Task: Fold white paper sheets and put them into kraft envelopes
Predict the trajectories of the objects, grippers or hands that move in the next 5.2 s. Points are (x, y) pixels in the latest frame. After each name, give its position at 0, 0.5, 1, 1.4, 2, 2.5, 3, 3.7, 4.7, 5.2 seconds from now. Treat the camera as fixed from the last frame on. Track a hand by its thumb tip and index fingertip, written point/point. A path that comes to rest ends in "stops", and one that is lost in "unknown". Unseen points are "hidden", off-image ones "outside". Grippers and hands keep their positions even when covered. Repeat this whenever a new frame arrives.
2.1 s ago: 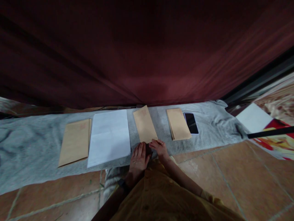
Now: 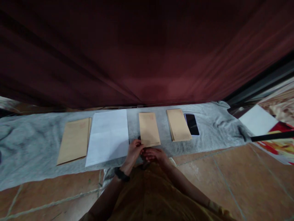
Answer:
left hand: (146, 144)/(143, 144) (142, 147)/(141, 143) (151, 157)/(152, 147) (151, 158)/(152, 148) (150, 157)/(151, 147) (151, 158)/(151, 147) (149, 158)/(150, 147) (154, 158)/(152, 147) (152, 159)/(147, 147) (154, 159)/(155, 148)
right hand: (149, 148)/(144, 152) (152, 155)/(149, 145) (154, 154)/(150, 145) (156, 155)/(154, 145) (155, 157)/(153, 146) (157, 156)/(155, 146) (152, 157)/(151, 146) (159, 155)/(158, 146) (156, 156)/(156, 145) (159, 155)/(157, 145)

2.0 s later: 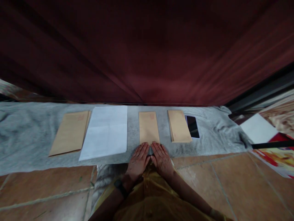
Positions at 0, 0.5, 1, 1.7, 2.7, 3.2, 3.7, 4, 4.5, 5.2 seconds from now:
kraft envelope: (149, 128) (149, 128) (149, 128) (149, 128) (149, 128) (149, 128) (149, 128) (149, 127) (148, 124) (150, 117)
left hand: (148, 157)/(150, 146) (149, 157)/(149, 146) (147, 157)/(148, 146) (152, 158)/(151, 146) (150, 158)/(146, 145) (152, 159)/(154, 147) (151, 157)/(153, 146) (150, 157)/(152, 146) (149, 152)/(154, 141) (143, 133)/(141, 139)
right hand: (153, 156)/(151, 145) (155, 155)/(154, 144) (150, 156)/(150, 145) (157, 155)/(157, 145) (154, 155)/(155, 144) (157, 154)/(156, 145) (159, 143)/(159, 140) (156, 142)/(157, 143) (158, 141)/(155, 141) (160, 140)/(162, 132)

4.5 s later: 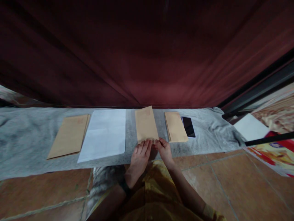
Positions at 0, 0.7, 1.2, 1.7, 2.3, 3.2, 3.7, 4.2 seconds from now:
kraft envelope: (146, 125) (148, 118) (147, 128) (149, 130) (150, 129) (151, 130) (152, 130) (151, 133)
left hand: (147, 152)/(152, 141) (141, 132)/(139, 138) (145, 140)/(143, 144) (147, 143)/(145, 145) (156, 158)/(157, 144) (144, 148)/(142, 140) (143, 144)/(141, 140) (148, 147)/(145, 144)
right hand: (156, 140)/(153, 141) (157, 139)/(159, 132) (153, 143)/(153, 144) (157, 143)/(159, 144) (157, 145)/(160, 144) (159, 144)/(159, 144) (161, 142)/(162, 143) (160, 141)/(160, 140)

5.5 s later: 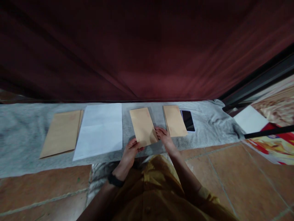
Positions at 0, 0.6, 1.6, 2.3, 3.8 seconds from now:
kraft envelope: (143, 126) (147, 125) (154, 117) (177, 121) (174, 120)
left hand: (143, 143)/(142, 141) (147, 143)/(144, 139) (155, 134)/(150, 130) (177, 132)/(173, 128) unknown
right hand: (157, 130)/(155, 129) (160, 139)/(157, 134) (189, 135)/(186, 133) (191, 134)/(187, 133) (187, 130)/(184, 128)

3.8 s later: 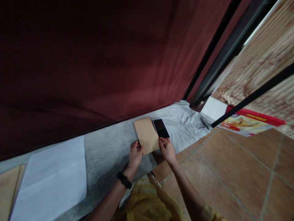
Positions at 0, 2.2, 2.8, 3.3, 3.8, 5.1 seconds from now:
right hand: (161, 141)/(159, 139) (162, 146)/(160, 147) (161, 146)/(159, 146) (161, 146)/(159, 145) (164, 148)/(162, 143) (162, 146)/(159, 144)

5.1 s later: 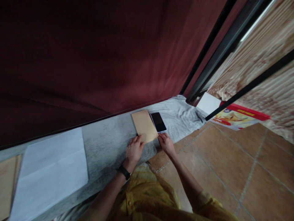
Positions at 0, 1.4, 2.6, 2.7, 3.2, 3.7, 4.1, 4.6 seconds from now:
white paper sheet: (52, 169) (35, 180) (101, 162) (102, 161) (107, 162) (106, 161) (92, 141) (98, 142)
left hand: (142, 143)/(143, 137) (75, 195)/(65, 187) (78, 173)/(74, 168) (78, 169)/(74, 163) (75, 180)/(73, 168) (87, 158)/(84, 156) (76, 146)/(79, 141) (84, 166)/(88, 155)

